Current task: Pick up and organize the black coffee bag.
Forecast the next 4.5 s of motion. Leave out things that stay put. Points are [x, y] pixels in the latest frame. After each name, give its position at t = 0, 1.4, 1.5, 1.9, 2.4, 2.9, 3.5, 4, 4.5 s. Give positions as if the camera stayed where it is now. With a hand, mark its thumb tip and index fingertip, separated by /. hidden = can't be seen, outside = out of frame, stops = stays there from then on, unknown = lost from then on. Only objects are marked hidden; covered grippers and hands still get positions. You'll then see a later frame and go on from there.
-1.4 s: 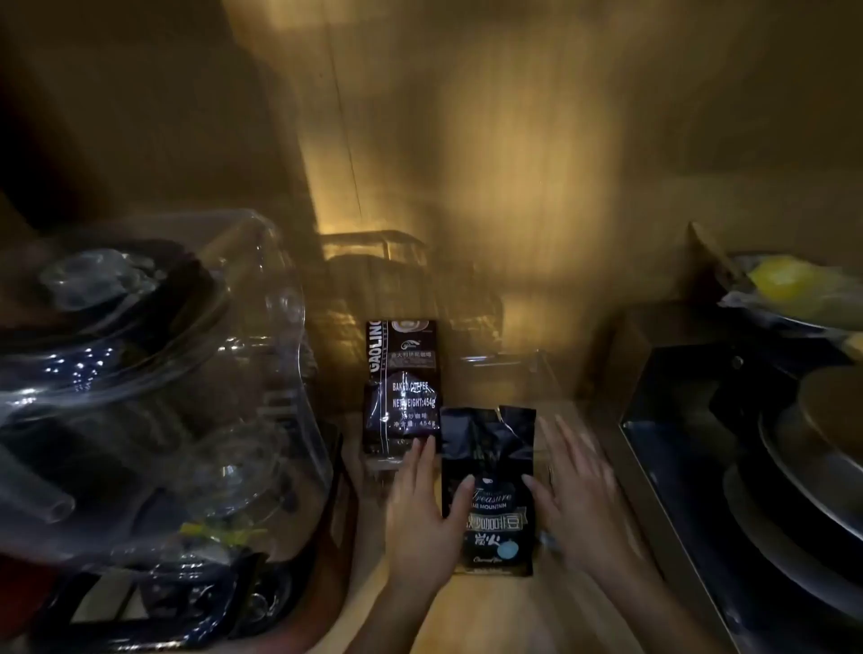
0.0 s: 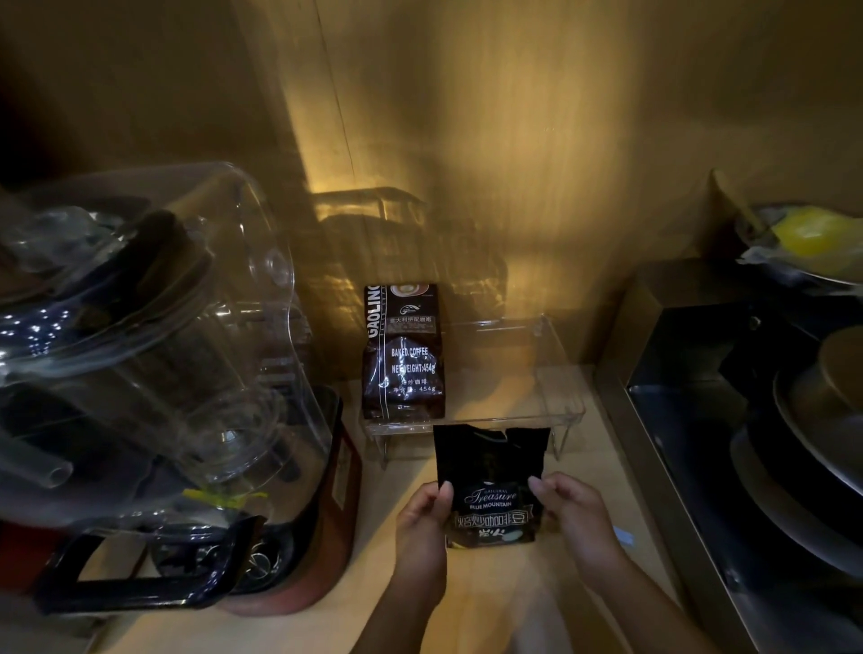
black coffee bag: [491, 488] [493, 508] [490, 500] [486, 499] [481, 507] [482, 507] [478, 511] [475, 511] [478, 527]
left hand: [454, 489]/[462, 495] [439, 502]/[443, 507] [433, 507]/[446, 507] [436, 502]/[440, 499] [477, 521]/[466, 488] [461, 509]/[457, 498] [439, 496]/[443, 499] [442, 493]/[431, 469] [440, 489]/[443, 486]
right hand: [529, 484]/[542, 504] [535, 489]/[529, 490] [533, 484]/[530, 485] [529, 488]/[529, 492] [491, 525]/[497, 478] [501, 507]/[501, 483] [525, 495]/[521, 494] [520, 490]/[527, 467] [520, 490]/[515, 485]

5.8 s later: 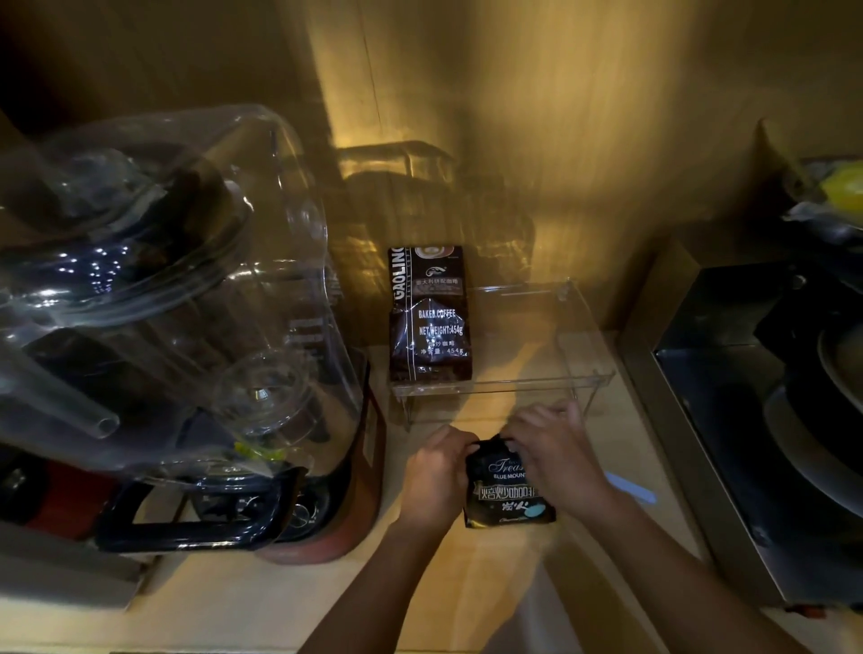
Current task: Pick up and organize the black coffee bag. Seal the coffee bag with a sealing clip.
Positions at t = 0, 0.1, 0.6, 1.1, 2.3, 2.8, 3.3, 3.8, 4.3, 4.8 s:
black coffee bag: [506, 483] [495, 487] [502, 487] [511, 478] [519, 475] [541, 474] [556, 483] [546, 479] [545, 474] [534, 470]
light blue sealing clip: [627, 487] [627, 487] [627, 487] hidden hidden hidden hidden hidden [610, 471] [652, 406]
left hand: [467, 441]/[474, 441] [466, 443]/[475, 443] [463, 451]/[467, 457] [468, 443]/[467, 451] [449, 446]/[466, 435] [531, 432]/[535, 415] [549, 446]/[545, 454] [529, 443]/[535, 442] [531, 441]/[535, 445] [515, 428]/[533, 429]
right hand: [520, 451]/[509, 444] [502, 459]/[490, 452] [509, 442]/[509, 457] [550, 426]/[555, 446] [570, 434]/[568, 438] [575, 439]/[583, 447] [580, 446]/[583, 453] [583, 442]/[582, 446] [607, 493]/[602, 476] [635, 444]/[633, 435]

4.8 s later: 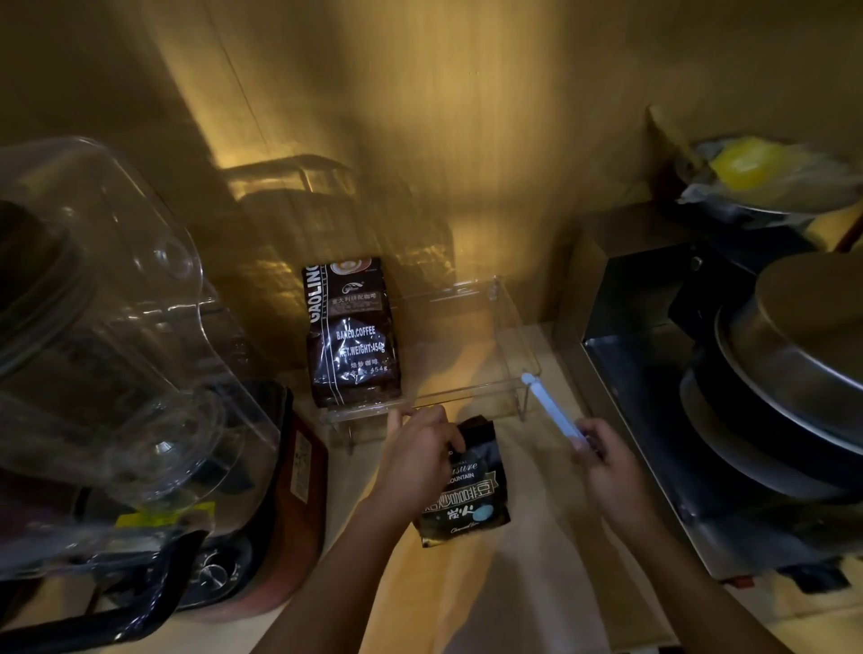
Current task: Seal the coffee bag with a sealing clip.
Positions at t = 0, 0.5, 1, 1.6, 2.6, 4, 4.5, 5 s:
black coffee bag: [467, 484] [466, 490] [460, 497] [459, 501] [464, 502] [464, 491] stops
light blue sealing clip: [557, 413] [527, 460] [502, 463] [514, 479] [528, 447] [464, 455] [455, 449] [447, 451]
left hand: [445, 443]/[463, 441] [483, 450]/[478, 437] [456, 442]/[463, 444] [460, 438]/[463, 444] [448, 449]/[451, 452] [439, 451]/[443, 455] [438, 465]/[447, 455] [425, 461]/[438, 450]
right hand: [568, 440]/[564, 432] [533, 472]/[541, 469] [538, 471]/[526, 460] [533, 506]/[530, 491] [549, 458]/[530, 418] [478, 460]/[472, 439] [467, 461]/[465, 442] [480, 455]/[477, 438]

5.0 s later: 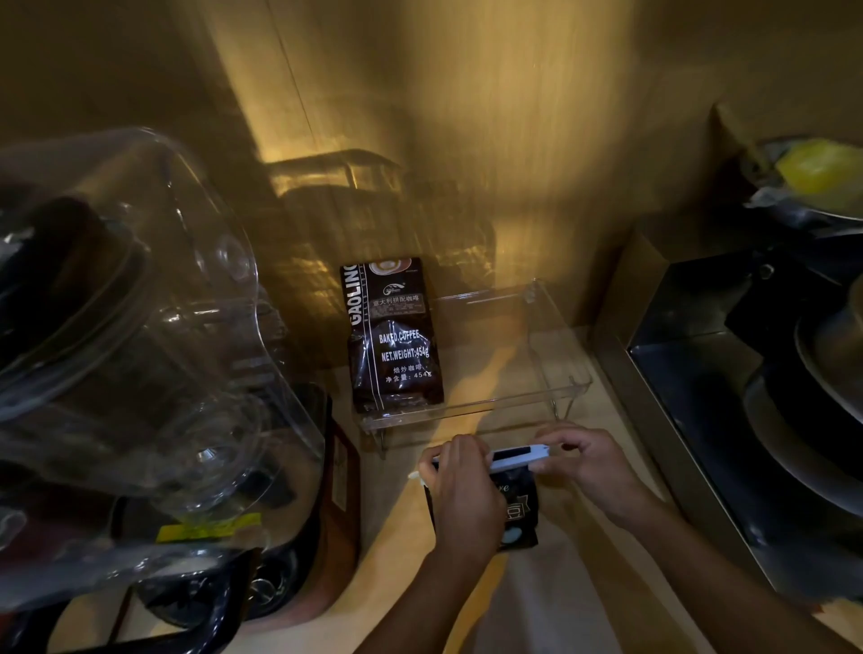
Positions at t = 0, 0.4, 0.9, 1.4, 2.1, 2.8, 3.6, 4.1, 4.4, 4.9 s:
light blue sealing clip: [496, 463] [496, 461] [498, 461] [502, 455] [493, 448] [488, 451] [492, 455] [501, 458] [510, 459] [516, 467]
left hand: [472, 472]/[489, 462] [480, 466]/[495, 463] [487, 449]/[494, 453] [499, 449]/[503, 452] [497, 450]/[493, 436] [479, 456]/[474, 447] [472, 471]/[476, 458] [488, 453]/[475, 443] [494, 461]/[482, 453] [491, 468]/[477, 457]
right hand: [530, 468]/[528, 449] [520, 467]/[519, 445] [516, 464]/[515, 442] [523, 463]/[521, 445] [513, 452]/[509, 437] [502, 452]/[497, 435] [500, 455]/[496, 445] [519, 453]/[516, 439] [521, 462]/[519, 443] [520, 469]/[523, 456]

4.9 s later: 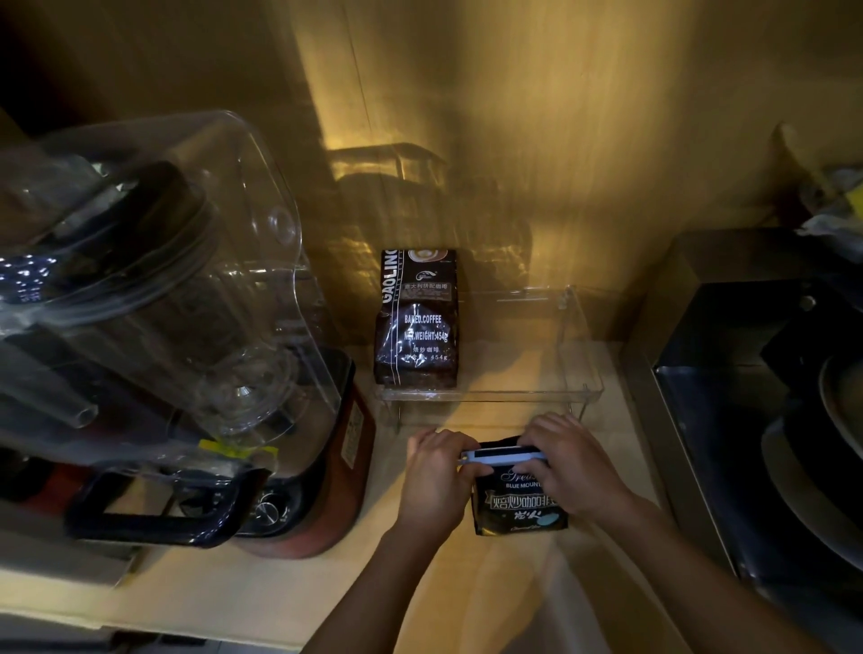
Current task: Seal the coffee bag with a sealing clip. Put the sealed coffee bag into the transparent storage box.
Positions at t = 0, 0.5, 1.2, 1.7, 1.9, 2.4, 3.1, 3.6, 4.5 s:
black coffee bag: [514, 494] [510, 499] [502, 497] [514, 497] [521, 490] [523, 477] [537, 424] [531, 321] [526, 307]
light blue sealing clip: [510, 456] [510, 458] [500, 466] [508, 460] [519, 455] [519, 442] [529, 390] [527, 284] [521, 269]
left hand: [485, 452]/[475, 440] [488, 455]/[478, 442] [477, 485]/[476, 481] [483, 467]/[483, 459] [491, 472]/[487, 444] [510, 498]/[487, 455] [527, 469]/[500, 415] [522, 352]/[500, 315] [516, 321]/[486, 310]
right hand: [514, 459]/[519, 448] [505, 466]/[507, 458] [497, 490]/[503, 479] [484, 468]/[492, 450] [514, 471]/[509, 430] [538, 496]/[548, 448] [540, 469]/[558, 404] [529, 361]/[551, 312] [538, 354]/[566, 319]

